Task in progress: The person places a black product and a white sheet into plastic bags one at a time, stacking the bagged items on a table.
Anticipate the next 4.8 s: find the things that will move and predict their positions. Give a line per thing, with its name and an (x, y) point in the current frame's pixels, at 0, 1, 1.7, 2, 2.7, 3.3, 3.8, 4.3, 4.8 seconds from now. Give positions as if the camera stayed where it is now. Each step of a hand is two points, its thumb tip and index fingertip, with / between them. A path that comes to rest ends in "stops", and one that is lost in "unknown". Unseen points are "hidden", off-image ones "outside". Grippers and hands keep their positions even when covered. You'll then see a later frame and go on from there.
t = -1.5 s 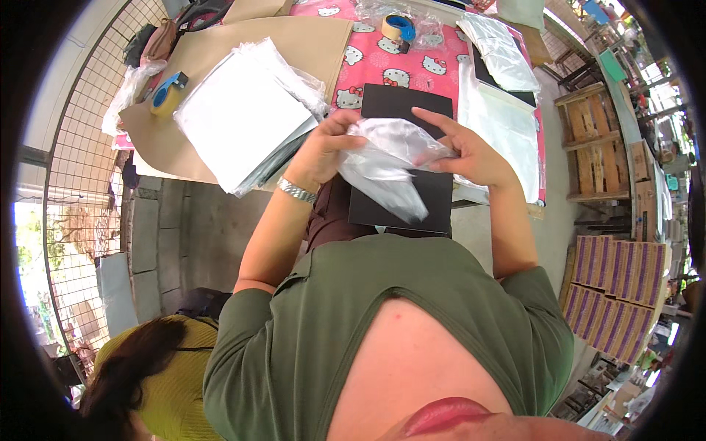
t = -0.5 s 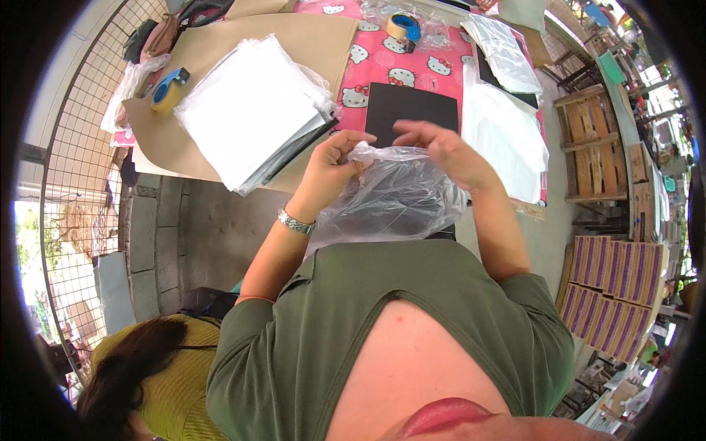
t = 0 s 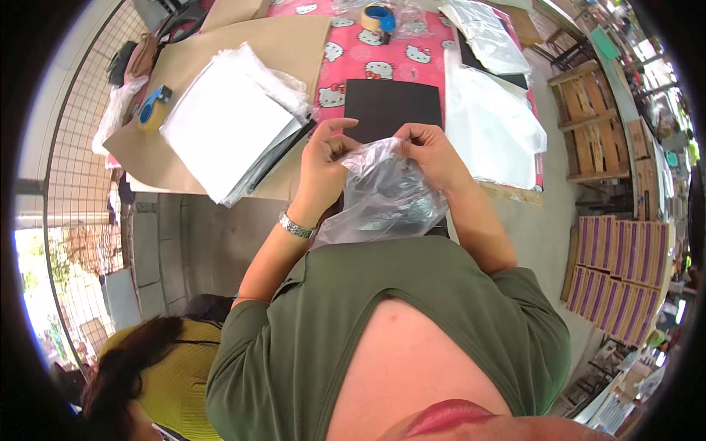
clear plastic bag: (383, 198) (393, 160) (397, 134) (404, 97) (398, 81) (432, 101) (415, 58) (375, 153) (325, 135)
black sheet: (392, 121) (392, 121) (392, 121) (392, 121) (393, 150) (429, 121) (412, 63) (376, 158) (326, 137)
left hand: (365, 155)/(353, 122) (344, 127)/(353, 134) (311, 92)/(328, 87) (334, 90)/(349, 90) (348, 66)/(343, 74) (324, 73)/(326, 84) (342, 111)/(342, 114) (331, 201)/(330, 211) (282, 199)/(291, 207)
right hand: (393, 143)/(394, 145) (476, 99)/(465, 96) (441, 128)/(442, 132) (460, 86)/(455, 82) (450, 77)/(452, 78) (534, 106)/(516, 89) (464, 129)/(462, 122) (430, 218)/(434, 222) (400, 193)/(407, 198)

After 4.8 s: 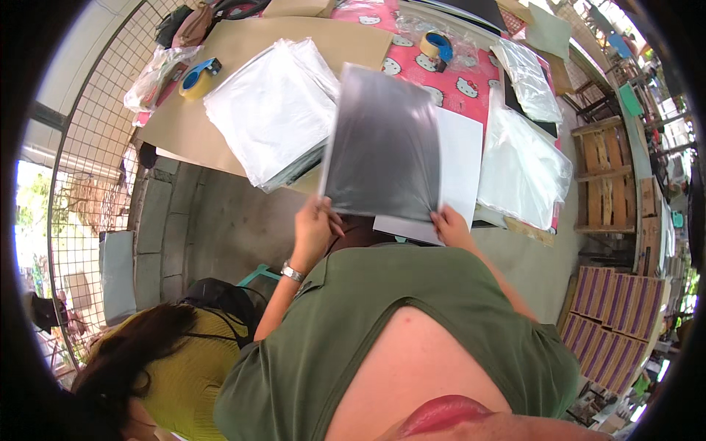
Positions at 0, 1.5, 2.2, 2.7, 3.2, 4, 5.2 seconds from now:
clear plastic bag: (382, 146) (279, 107) stops
black sheet: (382, 148) (279, 107) stops
clear plastic bag: hidden (524, 165) (535, 160) (533, 149) (484, 239) (450, 203) (461, 204)
left hand: (325, 198)/(331, 208) (412, 160)/(400, 165) (461, 192)/(452, 188) (434, 180)/(432, 173) (459, 210)/(458, 201) (430, 167)/(425, 135) (396, 150)/(409, 158)
right hand: (432, 215)/(437, 221) (556, 165)/(558, 167) (545, 174)/(546, 174) (532, 144)/(530, 143) (487, 204)/(488, 206) (481, 145)/(473, 136) (502, 197)/(497, 189)

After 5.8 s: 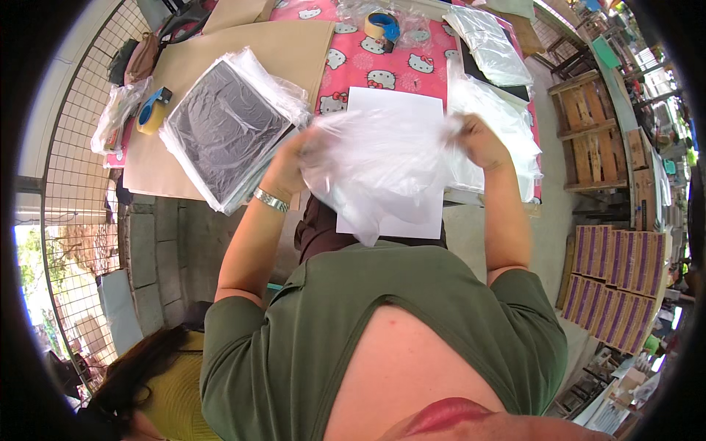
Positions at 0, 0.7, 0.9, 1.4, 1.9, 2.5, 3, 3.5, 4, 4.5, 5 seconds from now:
clear plastic bag: (377, 168) (393, 102) (388, 100) (414, 39) (415, 121) (380, 170) (332, 122) (228, 124) stops
white sheet: (395, 154) (395, 154) (390, 158) (399, 127) (411, 133) (378, 174) (325, 125) (229, 124) stops
left hand: (318, 130)/(335, 134) (340, 90)/(343, 94) (341, 94)/(337, 96) (322, 21)/(319, 28) (324, 136)/(331, 139) (328, 225)/(328, 234) (281, 198)/(286, 202) (222, 196)/(220, 208) (261, 151)/(254, 167) (319, 154)/(309, 167) (298, 175)/(291, 186)
right hand: (455, 128)/(453, 121) (442, 101)/(444, 98) (435, 96)/(438, 99) (501, 44)/(490, 44) (484, 158)/(476, 144) (431, 231)/(431, 235) (393, 199)/(392, 213) (300, 127)/(308, 133) (516, 171)/(520, 170) (510, 141)/(510, 139) (518, 129)/(519, 124)

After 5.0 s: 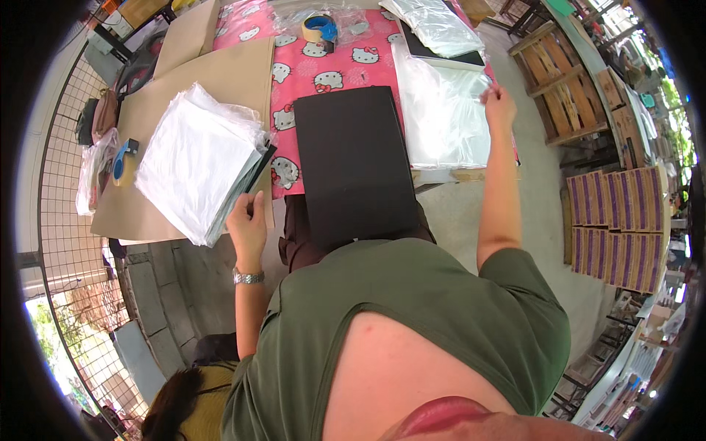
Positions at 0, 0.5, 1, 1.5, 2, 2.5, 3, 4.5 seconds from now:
clear plastic bag: (452, 110) (429, 117) (426, 123) (356, 194) (353, 186) (310, 177) (314, 185) (326, 175)
left hand: (261, 195)/(259, 207) (261, 211)/(259, 220) (362, 181)/(357, 163) (312, 161)/(318, 158) (328, 193)/(318, 169) (258, 147)/(259, 136) (291, 144)/(289, 136) (262, 167)/(277, 169)
right hand: (477, 97)/(478, 91) (431, 104)/(434, 89) (384, 156)/(387, 156) (358, 140)/(354, 108) (326, 121)/(335, 119) (364, 119)/(367, 110) (312, 131)/(315, 125) (390, 123)/(392, 118)

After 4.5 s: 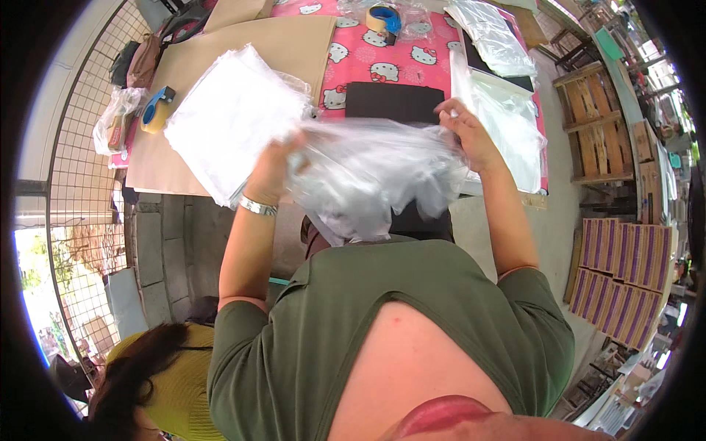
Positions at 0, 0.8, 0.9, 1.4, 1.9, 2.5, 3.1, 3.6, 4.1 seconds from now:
clear plastic bag: (375, 163) (389, 125) (386, 108) (401, 87) (427, 113) (389, 124) (393, 104) (216, 105) (221, 128)
black sheet: (394, 108) (394, 108) (394, 108) (411, 148) (411, 182) (389, 128) (393, 107) (214, 107) (220, 129)
crumpled clear plastic bags: hidden (356, 195) (356, 186) (354, 176) (293, 203) (283, 211) (324, 208) (274, 221) (266, 231)
left hand: (312, 141)/(327, 146) (327, 111)/(336, 112) (331, 99)/(331, 98) (348, 76)/(346, 84) (278, 91)/(296, 84) (329, 196)/(330, 202) (335, 171)/(329, 171) (222, 169)/(222, 179) (217, 191)/(211, 203)
right hand: (446, 127)/(448, 122) (448, 106)/(442, 97) (441, 97)/(437, 86) (457, 86)/(458, 84) (539, 120)/(517, 101) (456, 195)/(450, 187) (434, 165)/(437, 159) (293, 99)/(301, 93) (284, 114)/(292, 110)

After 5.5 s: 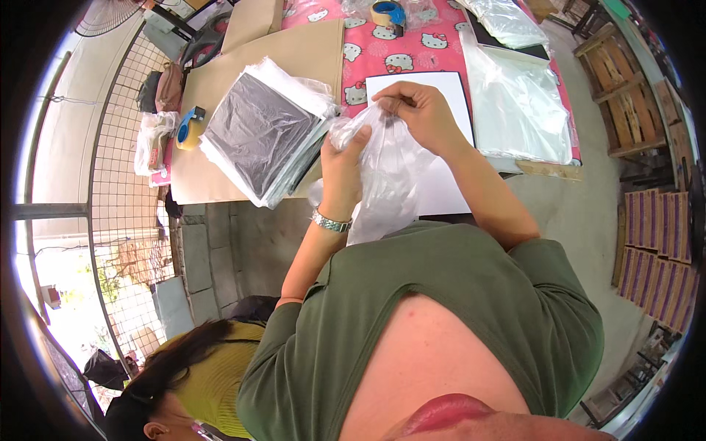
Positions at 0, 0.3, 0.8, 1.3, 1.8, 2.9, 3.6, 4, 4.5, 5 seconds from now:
clear plastic bag: (384, 165) (389, 172) (420, 171) (387, 145) (393, 140) (411, 37) (400, 70) (408, 133) (362, 119) (257, 125)
white sheet: (439, 171) (439, 171) (439, 171) (439, 171) (439, 171) (431, 114) (404, 74) (410, 140) (361, 119) (255, 124)
crumpled clear plastic bags: (370, 204) (371, 209) (363, 220) (346, 203) (346, 197) (348, 120) (400, 180) (398, 206) (374, 216) (323, 204)
left hand: (367, 128)/(359, 123) (363, 135)/(360, 131) (339, 181)/(349, 171) (307, 138)/(310, 130) (324, 131)/(339, 122) (338, 29)/(330, 46) (346, 125)/(350, 130) (359, 186)/(357, 193) (323, 204)/(327, 210) (254, 190)/(260, 196)
right hand: (384, 99)/(382, 102) (385, 94)/(383, 100) (475, 101)/(464, 95) (455, 117)/(451, 122) (457, 117)/(452, 120) (495, 19)/(488, 23) (479, 119)/(474, 112) (464, 174)/(466, 179) (426, 178)/(428, 177) (304, 114)/(317, 122)

